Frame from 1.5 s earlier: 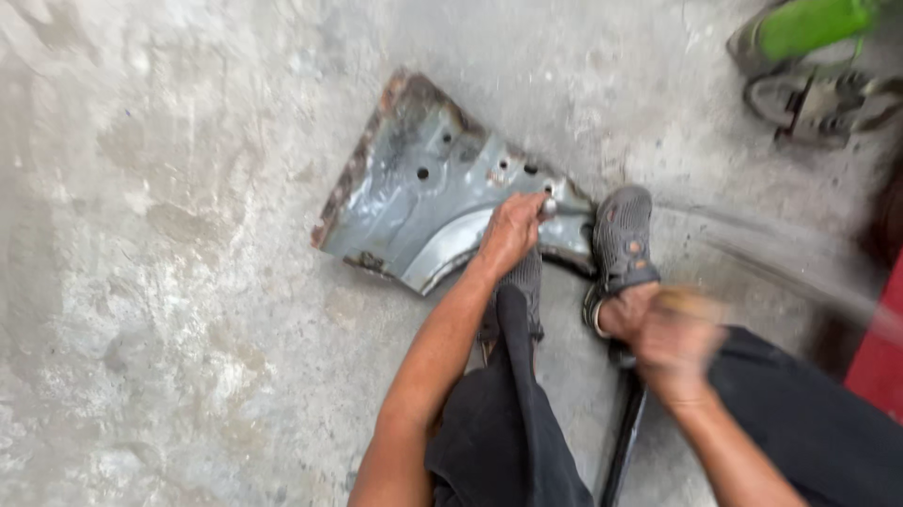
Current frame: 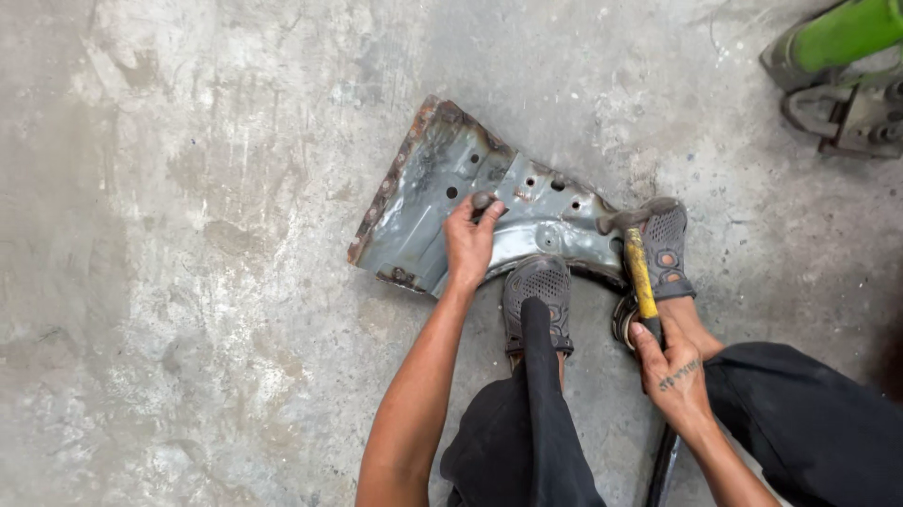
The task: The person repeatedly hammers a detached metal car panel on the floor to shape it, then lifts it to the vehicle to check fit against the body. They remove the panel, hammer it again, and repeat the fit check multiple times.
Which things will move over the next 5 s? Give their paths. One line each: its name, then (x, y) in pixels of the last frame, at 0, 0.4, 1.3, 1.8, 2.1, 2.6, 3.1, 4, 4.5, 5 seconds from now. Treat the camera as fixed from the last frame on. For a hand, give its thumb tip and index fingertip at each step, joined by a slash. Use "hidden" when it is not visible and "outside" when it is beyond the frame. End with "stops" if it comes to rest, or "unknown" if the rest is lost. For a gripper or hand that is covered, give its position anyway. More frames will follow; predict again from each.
curved gray metal car panel: (473, 208) (473, 208) (473, 208) (473, 208) (473, 208) (473, 208) (487, 164) outside hidden hidden
yellow-handled hammer: (639, 272) (642, 236) (600, 266) (605, 253) (639, 331) (600, 383) (600, 383) hidden hidden hidden
small steel punch: (483, 204) (520, 217) (527, 215) (516, 250) (509, 271) hidden hidden hidden hidden hidden
left hand: (500, 207)/(495, 203) (524, 220)/(518, 209) (524, 223)/(528, 199) (553, 219)/(555, 206) (518, 281)/(510, 273) (465, 295)/(466, 254) (462, 210)/(470, 195) unknown
right hand: (640, 327)/(645, 321) (658, 320)/(660, 306) (617, 285)/(632, 275) (618, 296)/(633, 295) (635, 375)/(638, 387) (617, 416)/(627, 394) (638, 404)/(638, 379) outside outside outside

